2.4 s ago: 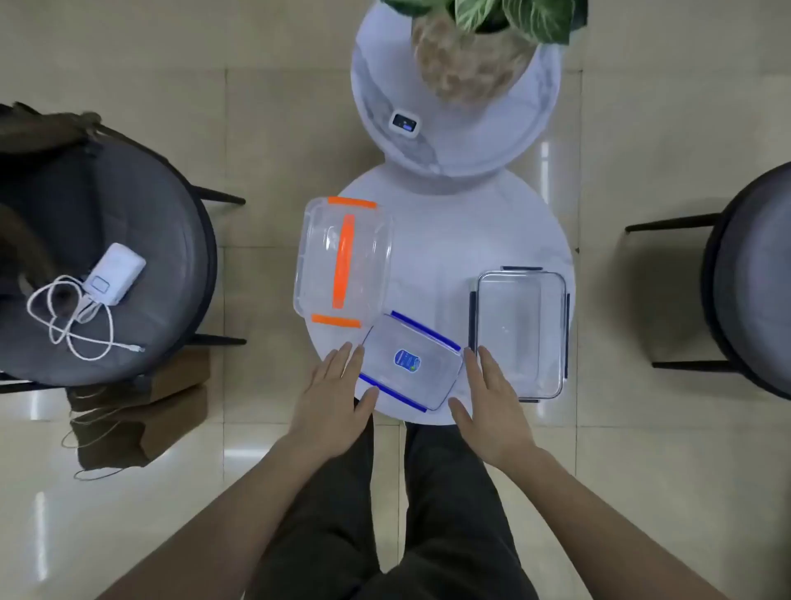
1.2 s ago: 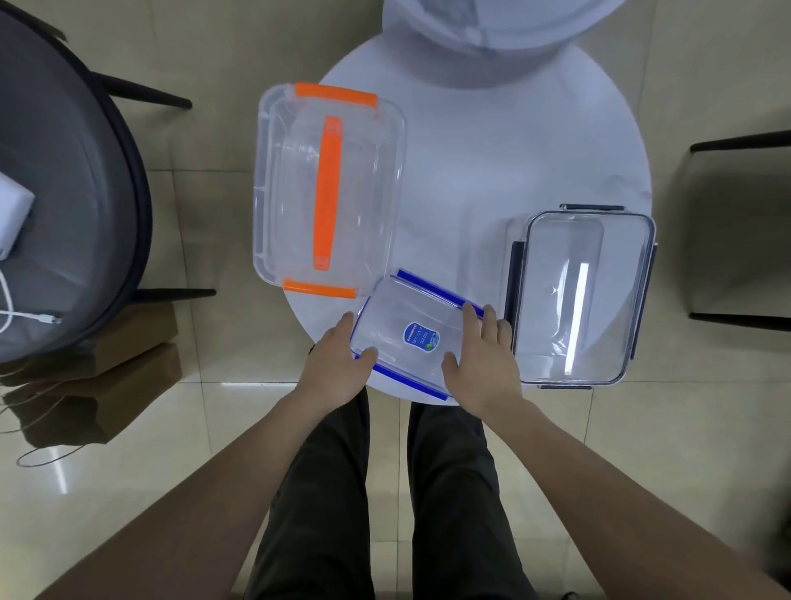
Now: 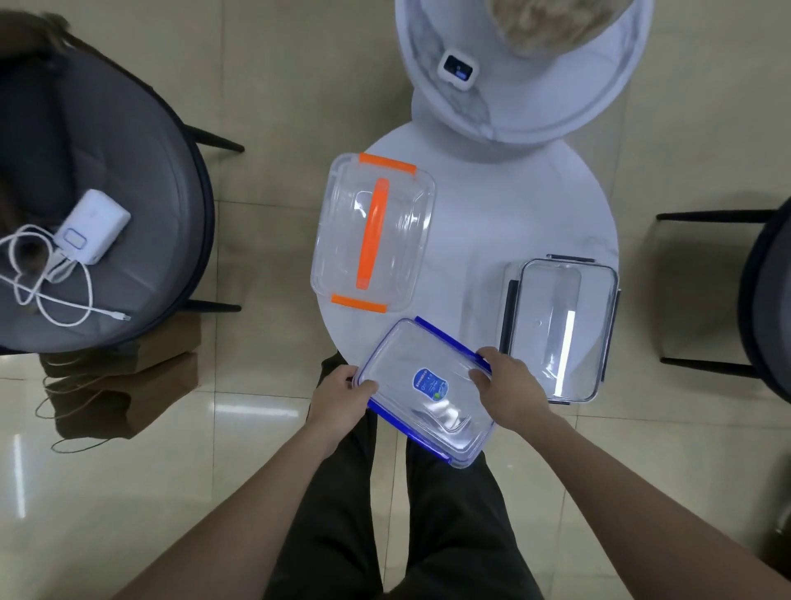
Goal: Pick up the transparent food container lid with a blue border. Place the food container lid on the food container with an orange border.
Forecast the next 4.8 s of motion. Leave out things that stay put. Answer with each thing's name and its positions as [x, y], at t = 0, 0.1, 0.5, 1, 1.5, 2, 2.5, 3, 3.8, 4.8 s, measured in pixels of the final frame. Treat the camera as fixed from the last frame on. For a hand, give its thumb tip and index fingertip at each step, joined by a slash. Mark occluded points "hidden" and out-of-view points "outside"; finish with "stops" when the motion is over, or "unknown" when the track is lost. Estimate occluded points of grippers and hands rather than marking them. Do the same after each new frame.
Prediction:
clear food container with blue clips: [428, 391] [426, 394] [430, 393] [410, 357] [383, 296] [373, 291] [362, 282] [361, 230] [370, 223] [369, 222]
left hand: [377, 378]/[369, 374] [376, 382]/[366, 376] [376, 383]/[365, 369] [349, 341]/[336, 311] [329, 318]/[305, 284] [324, 325]/[310, 264] [324, 309]/[309, 266] [326, 236]/[321, 231] [343, 226]/[337, 218] [341, 231]/[333, 223]
right hand: [471, 369]/[476, 357] [471, 374]/[477, 362] [479, 373]/[483, 357] [466, 353]/[475, 334] [457, 326]/[460, 310] [430, 342]/[444, 333] [385, 318]/[407, 288] [384, 251]/[400, 240] [391, 240]/[409, 231] [384, 242]/[404, 230]

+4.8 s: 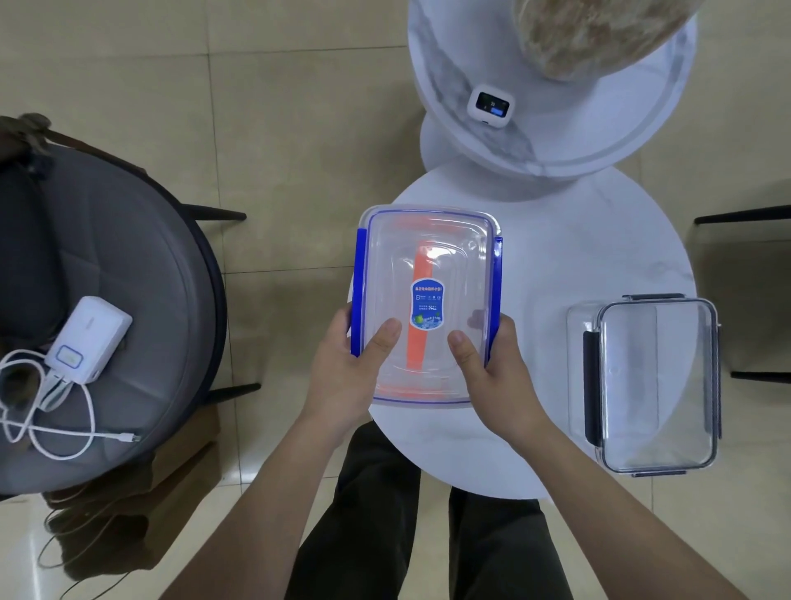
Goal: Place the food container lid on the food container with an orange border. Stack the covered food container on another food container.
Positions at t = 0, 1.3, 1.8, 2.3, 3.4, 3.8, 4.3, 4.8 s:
clear food container with blue clips: [426, 306] [427, 304] [425, 302] [435, 316] [767, 397] outside outside outside
clear food container with orange handle: [420, 308] [420, 305] [420, 305] [430, 315] [702, 385] [741, 407] [730, 398] [724, 398]
left hand: [395, 321]/[379, 309] [380, 330]/[361, 289] [381, 331]/[359, 288] [394, 353]/[370, 310] [782, 467]/[655, 370] outside/[686, 383] outside/[684, 379] outside/[684, 387]
right hand: [456, 333]/[469, 307] [467, 334]/[472, 309] [465, 330]/[472, 305] [489, 337]/[488, 308] outside outside outside outside

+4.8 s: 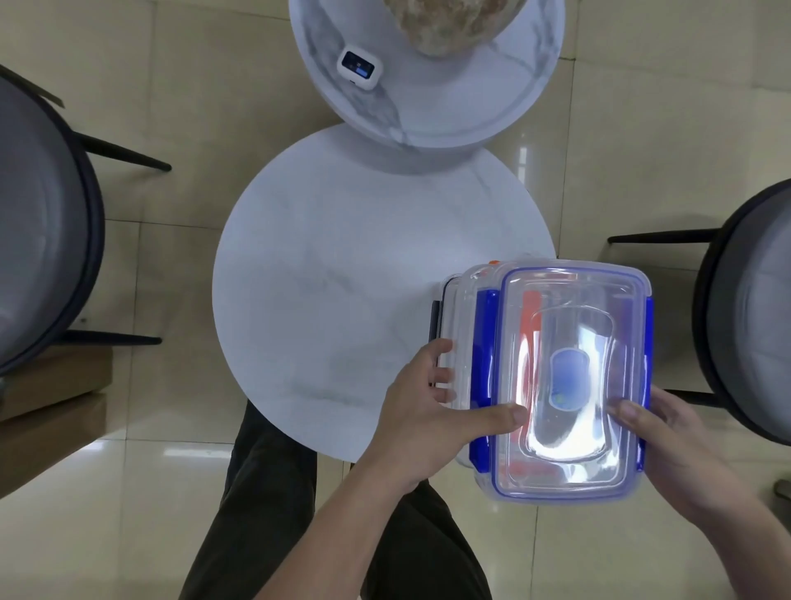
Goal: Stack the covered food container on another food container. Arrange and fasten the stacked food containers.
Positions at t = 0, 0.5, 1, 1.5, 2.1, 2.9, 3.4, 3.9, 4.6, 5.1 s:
clear food container with blue clips: [564, 381] [563, 380] [564, 380] [567, 376] [569, 374] [569, 374] [569, 374] [569, 374] [580, 334] [590, 250]
clear food container with orange handle: [531, 369] [531, 369] [531, 369] [532, 365] [529, 363] [529, 363] [529, 363] [529, 363] [539, 334] [541, 268]
clear food container with black clips: [497, 361] [497, 361] [497, 361] [497, 361] [497, 361] [495, 357] [496, 354] [495, 352] [503, 333] [508, 281]
left hand: [522, 410]/[462, 338] [516, 406]/[460, 338] [516, 405]/[460, 337] [511, 402]/[459, 335] [412, 343]/[405, 335] [445, 307]/[435, 295] [450, 297]/[439, 291] [448, 301]/[432, 300] [444, 291]/[428, 291] [449, 249]/[431, 249]
right hand: [608, 405]/[591, 385] [612, 409]/[588, 383] [610, 410]/[585, 382] [658, 379]/[592, 377] [436, 470]/[430, 470] [426, 394]/[409, 406] [424, 382]/[410, 397] [424, 382]/[412, 395] [444, 374]/[434, 388] [457, 333]/[452, 345]

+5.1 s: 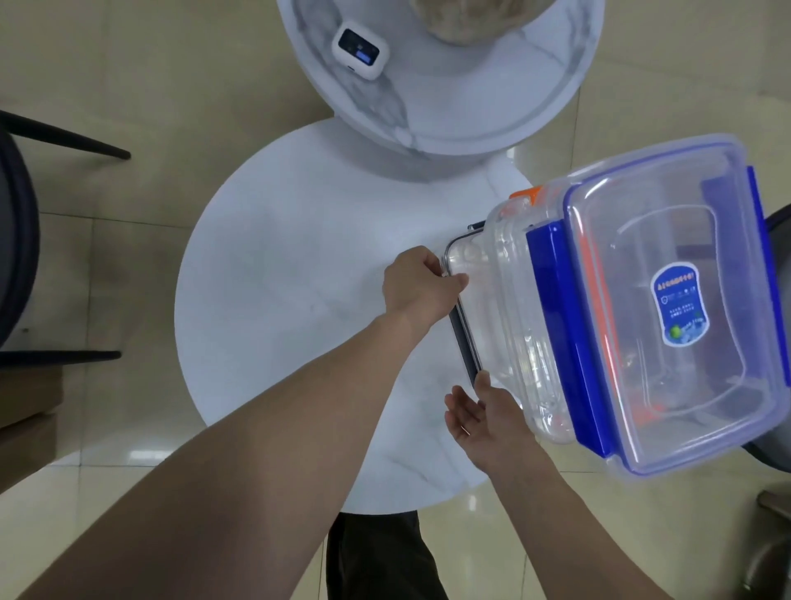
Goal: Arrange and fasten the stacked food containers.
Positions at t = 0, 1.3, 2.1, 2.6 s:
clear food container with blue clips: [662, 307] [698, 183] [713, 174] [714, 170]
clear food container with orange handle: [578, 309] [600, 223] [607, 217] [607, 215]
clear food container with black clips: [525, 309] [549, 238] [558, 235] [559, 236]
left hand: [463, 275]/[442, 275] [484, 212]/[459, 211] [495, 213]/[467, 212] [495, 209]/[467, 213]
right hand: [469, 373]/[462, 384] [497, 308]/[489, 325] [512, 304]/[505, 323] [515, 302]/[509, 323]

